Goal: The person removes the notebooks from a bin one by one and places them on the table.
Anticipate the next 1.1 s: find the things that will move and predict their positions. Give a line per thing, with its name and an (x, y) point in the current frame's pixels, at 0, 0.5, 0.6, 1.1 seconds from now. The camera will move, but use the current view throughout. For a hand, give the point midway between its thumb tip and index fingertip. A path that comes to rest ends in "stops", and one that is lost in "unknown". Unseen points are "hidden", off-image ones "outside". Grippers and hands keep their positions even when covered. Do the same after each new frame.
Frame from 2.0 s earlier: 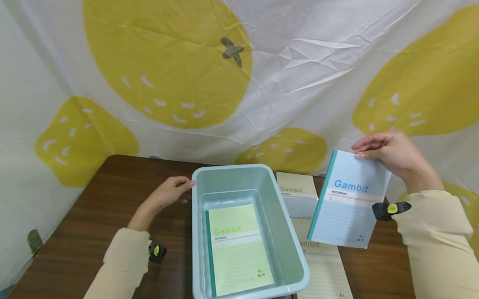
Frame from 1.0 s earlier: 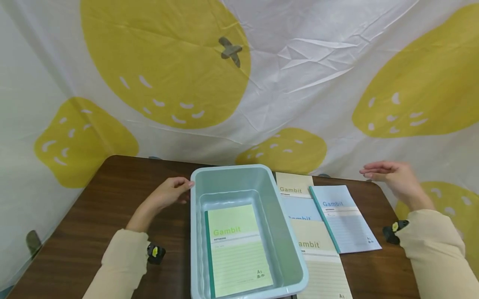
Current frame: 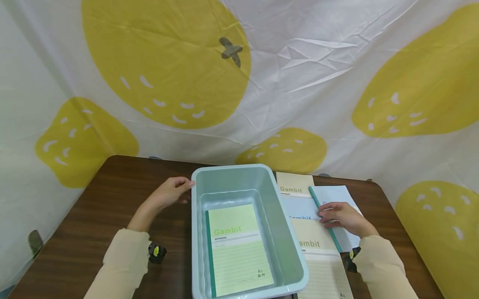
right hand: (319, 207) (320, 198) (319, 192) (296, 160)

